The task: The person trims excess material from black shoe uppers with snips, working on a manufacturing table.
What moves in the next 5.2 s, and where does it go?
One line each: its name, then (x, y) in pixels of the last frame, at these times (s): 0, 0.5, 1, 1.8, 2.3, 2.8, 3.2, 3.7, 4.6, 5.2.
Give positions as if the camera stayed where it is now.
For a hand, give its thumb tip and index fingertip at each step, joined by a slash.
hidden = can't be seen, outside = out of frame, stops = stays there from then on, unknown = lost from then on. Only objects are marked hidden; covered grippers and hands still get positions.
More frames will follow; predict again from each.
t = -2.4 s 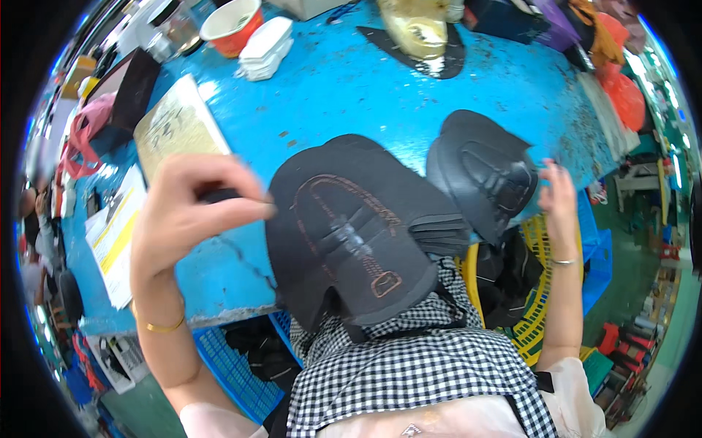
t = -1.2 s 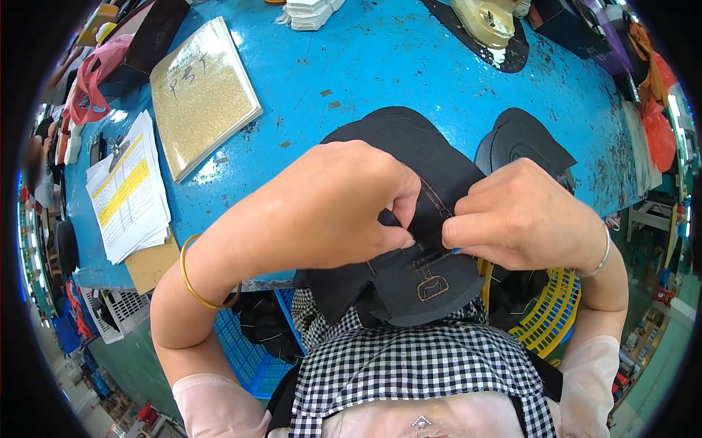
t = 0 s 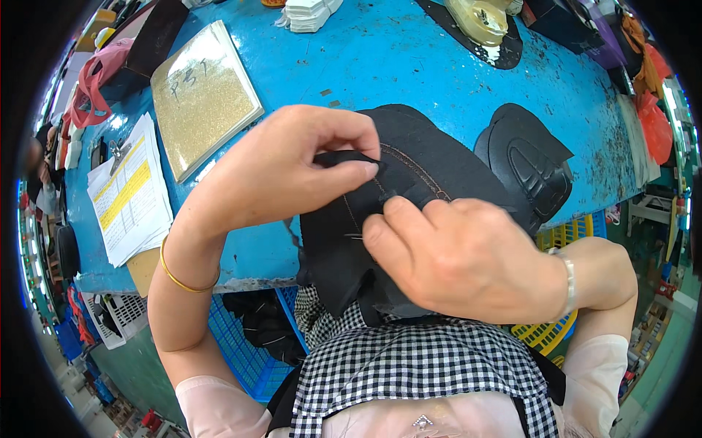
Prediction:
blue-handled thread snips: (358, 237) (356, 263) (436, 226) (589, 192) (513, 204) (446, 224) (441, 187) (470, 229) (459, 258) (340, 265)
long black ribbon: (340, 160) (232, 212) (226, 222) (305, 164) (386, 204) (377, 184) (374, 180) (343, 177) (232, 228) (201, 235)
black shoe upper: (378, 203) (378, 203) (381, 230) (533, 170) stops
left hand: (366, 170)/(355, 165) (235, 121)/(238, 122) (188, 108)/(201, 103) (351, 199)/(343, 189) (396, 232)/(390, 218) (382, 202)/(373, 178) (375, 190)/(374, 173) (354, 196)/(357, 182) (144, 120)/(165, 121) (98, 154)/(113, 119)
right hand: (409, 259)/(405, 228) (401, 256)/(394, 218) (425, 227)/(415, 191) (596, 182)/(580, 173) (507, 213)/(508, 196) (462, 226)/(464, 210) (443, 197)/(449, 173) (458, 233)/(466, 204) (443, 263)/(445, 239) (385, 261)/(396, 259)

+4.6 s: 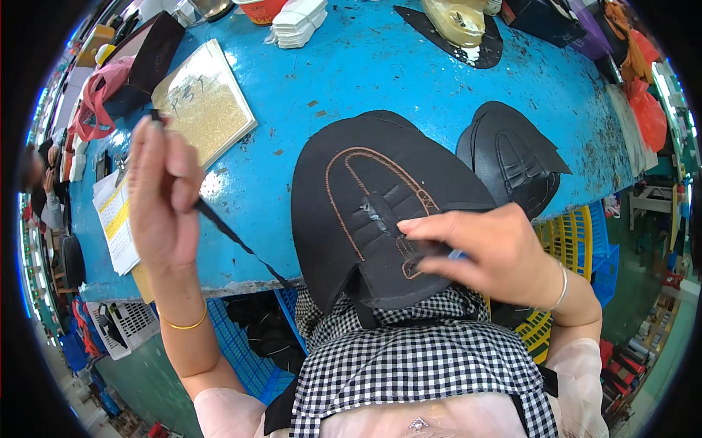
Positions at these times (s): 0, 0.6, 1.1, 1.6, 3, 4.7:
blue-handled thread snips: (441, 251) (327, 264) (323, 271) (578, 152) (431, 227) hidden
long black ribbon: (225, 228) (197, 234) (189, 244) (158, 251) (359, 185) (196, 230)
black shoe upper: (375, 214) (375, 214) (375, 214) (516, 137) (513, 157) (513, 157)
left hand: (146, 132)/(165, 133) (106, 160)/(119, 130) (104, 179)/(115, 153) (61, 192)/(70, 166) (366, 206)/(357, 189) (110, 128)/(132, 98)
right hand: (426, 257)/(425, 234) (371, 259)/(381, 257) (365, 258)/(368, 239) (560, 151)/(540, 141) (443, 231)/(448, 215) (359, 249)/(350, 215)

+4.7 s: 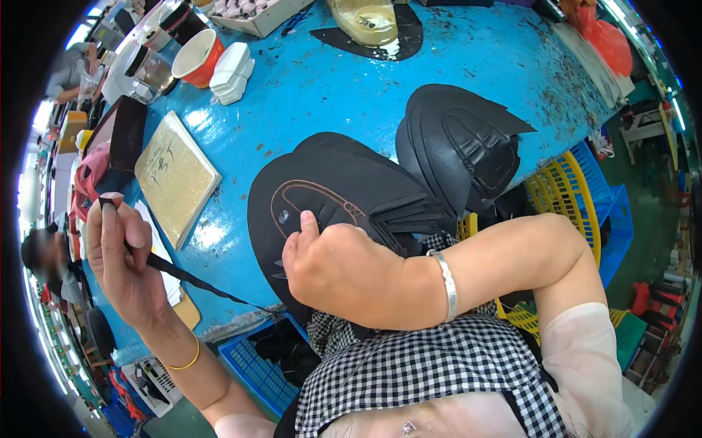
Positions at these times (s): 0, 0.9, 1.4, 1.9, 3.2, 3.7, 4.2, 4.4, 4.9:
blue-handled thread snips: hidden hidden hidden hidden (409, 122) (448, 52) (481, 108) (487, 123) (479, 115)
black shoe upper: (302, 214) (577, 92) (571, 150) (494, 132) (461, 152) (468, 142) stops
left hand: (104, 213)/(113, 189) (166, 336)/(179, 324) (435, 366)/(441, 358) (499, 297)/(506, 287) (481, 228)/(481, 226) (484, 226)/(487, 222) stops
right hand: (323, 264)/(307, 236) (612, 118)/(601, 95) (598, 169)/(590, 157) (526, 148)/(521, 130) (431, 111)/(425, 98) (454, 70)/(443, 57) (472, 126)/(476, 108) (479, 135)/(480, 116) (476, 131)/(482, 113)

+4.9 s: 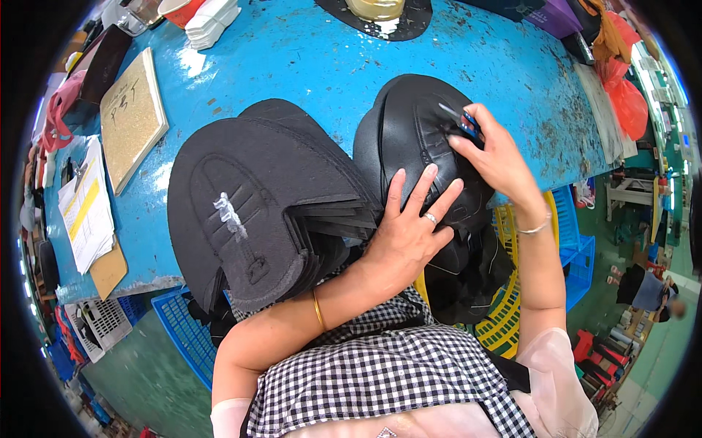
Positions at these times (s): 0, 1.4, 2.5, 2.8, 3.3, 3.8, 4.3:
blue-handled thread snips: (463, 122) (440, 90) (441, 91) (410, 97) (297, 230) (289, 215) (263, 174)
long black ribbon: hidden hidden (141, 208) (234, 199) (247, 200) (229, 183) (223, 177)
left hand: (432, 241)/(438, 238) (346, 329)/(359, 316) (166, 234)/(165, 222) (240, 226)/(243, 217) (245, 218)/(248, 208) (230, 197)/(227, 180) (219, 191)/(222, 176)
right hand: (454, 138)/(467, 120) (441, 92)/(426, 77) (426, 99)/(424, 100) (396, 108)/(391, 107) (320, 224)/(309, 211) (307, 205)/(296, 194) (262, 197)/(272, 161)

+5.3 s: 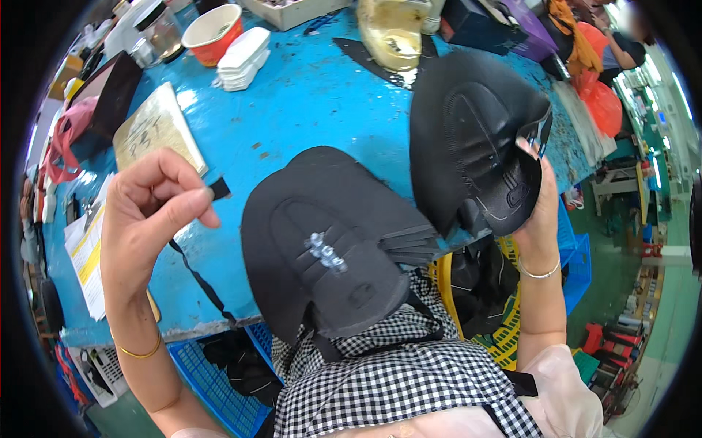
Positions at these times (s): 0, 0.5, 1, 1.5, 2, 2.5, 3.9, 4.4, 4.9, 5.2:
blue-handled thread snips: (535, 142) (555, 157) (367, 260) (349, 232) (408, 155) (496, 124) (292, 264) (473, 207) (561, 176) (495, 143)
long black ribbon: (197, 276) (303, 239) (303, 231) (297, 227) (251, 204) hidden (384, 347) (308, 352) (201, 324) (222, 309)
black shoe upper: (480, 142) (445, 147) (445, 147) (445, 147) (445, 147) (445, 147) (445, 147) hidden hidden hidden
black shoe upper: (324, 252) (324, 252) (324, 252) (324, 252) (324, 252) (324, 252) (300, 224) (472, 137) (475, 174) (471, 175)
left hand: (204, 192)/(195, 193) (323, 264)/(318, 254) (312, 243)/(301, 229) (304, 236)/(297, 224) (285, 229)/(278, 225) (476, 316)/(479, 306) (397, 354)/(401, 342) (306, 360)/(300, 353) (186, 310)/(177, 303) (217, 288)/(206, 283)
right hand: (529, 150)/(515, 137) (554, 164)/(541, 154) (389, 249)/(389, 236) (359, 228)/(362, 204) (399, 177)/(407, 155) (491, 129)/(490, 121) (325, 254)/(326, 251) (526, 140)/(508, 134) (547, 171)/(540, 166) (474, 162)/(493, 141)

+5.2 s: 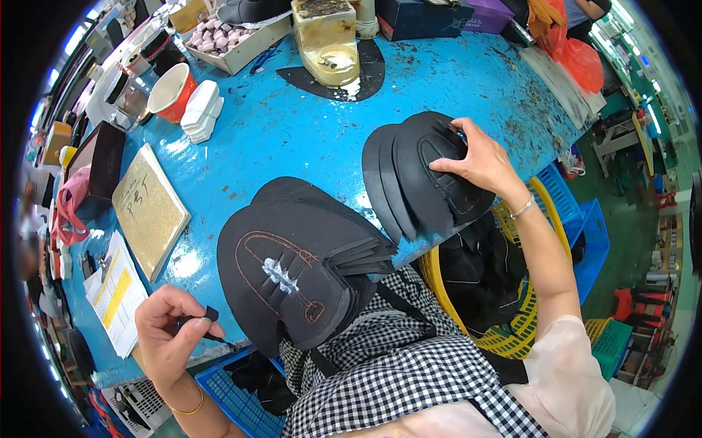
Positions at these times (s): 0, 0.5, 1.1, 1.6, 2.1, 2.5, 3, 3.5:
blue-handled thread snips: (457, 131) (455, 131) (424, 139) (378, 152) (340, 231) (331, 265) (307, 239) (299, 288)
long black ribbon: (206, 331) (197, 329) (207, 293) (279, 262) (284, 268) (267, 254) (267, 253) (234, 230)
black shoe upper: (441, 170) (441, 168) (444, 159) (346, 160) stops
left hand: (200, 314)/(191, 311) (181, 305)/(172, 304) (234, 293)/(228, 289) (295, 281)/(296, 272) (296, 276)/(281, 267) (273, 264)/(264, 251) (270, 262)/(268, 250) (245, 234)/(246, 230)
right hand: (438, 157)/(457, 130) (439, 145)/(453, 124) (463, 129)/(467, 113) (375, 160)/(375, 154) (339, 233)/(334, 226) (339, 265)/(332, 254) (312, 253)/(314, 229) (312, 277)/(296, 265)

